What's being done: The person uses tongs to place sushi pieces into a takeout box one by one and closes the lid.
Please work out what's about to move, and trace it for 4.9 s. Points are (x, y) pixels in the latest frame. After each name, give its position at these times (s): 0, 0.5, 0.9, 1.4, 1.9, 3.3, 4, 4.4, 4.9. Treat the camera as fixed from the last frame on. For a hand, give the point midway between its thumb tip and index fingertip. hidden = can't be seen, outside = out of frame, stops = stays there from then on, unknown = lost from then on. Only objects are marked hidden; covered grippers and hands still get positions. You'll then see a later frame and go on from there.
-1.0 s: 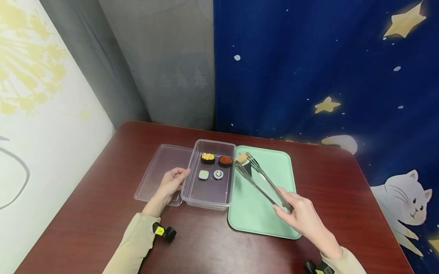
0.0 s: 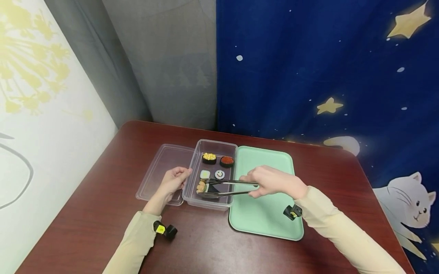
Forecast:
metal tongs: (230, 187) (228, 187) (250, 172) (299, 168) (314, 186) (313, 191) stops
left hand: (187, 173) (186, 173) (187, 173) (186, 173) (186, 173) (173, 168) (140, 169) (141, 172) (140, 173)
right hand: (242, 189) (239, 186) (256, 179) (299, 177) (314, 190) (286, 172) (199, 158) (167, 166) (160, 174)

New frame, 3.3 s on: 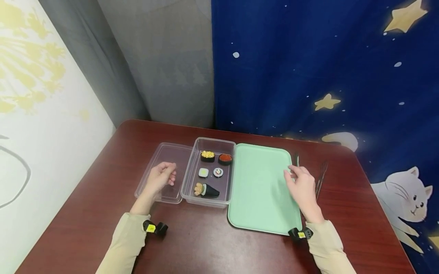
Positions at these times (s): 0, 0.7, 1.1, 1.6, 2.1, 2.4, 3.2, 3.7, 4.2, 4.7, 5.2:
clear plastic lid: (164, 172) (164, 172) (164, 172) (164, 172) (160, 172) (159, 172) (143, 159) (135, 151) (133, 157) (146, 155) (169, 152)
left hand: (171, 167) (138, 168) (140, 171) (138, 172) (131, 174) (129, 174) (112, 163) (108, 159) (106, 154) (118, 150) (142, 147)
right hand: (284, 169) (196, 157) (165, 164) (158, 173) (160, 177) (161, 176) (164, 161) (159, 154) (162, 149) (168, 147) (192, 144)

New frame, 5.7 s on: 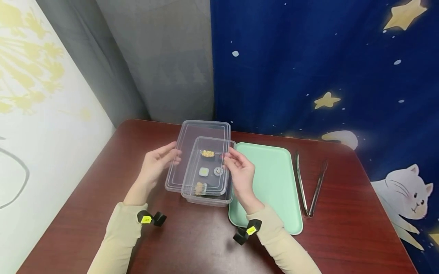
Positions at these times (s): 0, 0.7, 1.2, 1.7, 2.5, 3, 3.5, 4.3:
clear plastic lid: (201, 156) (210, 166) stops
left hand: (172, 147) (187, 157) (187, 158) (191, 143) (187, 150) (181, 187) (181, 187) (179, 195)
right hand: (223, 153) (231, 164) (230, 164) (231, 147) (230, 155) (226, 201) stops

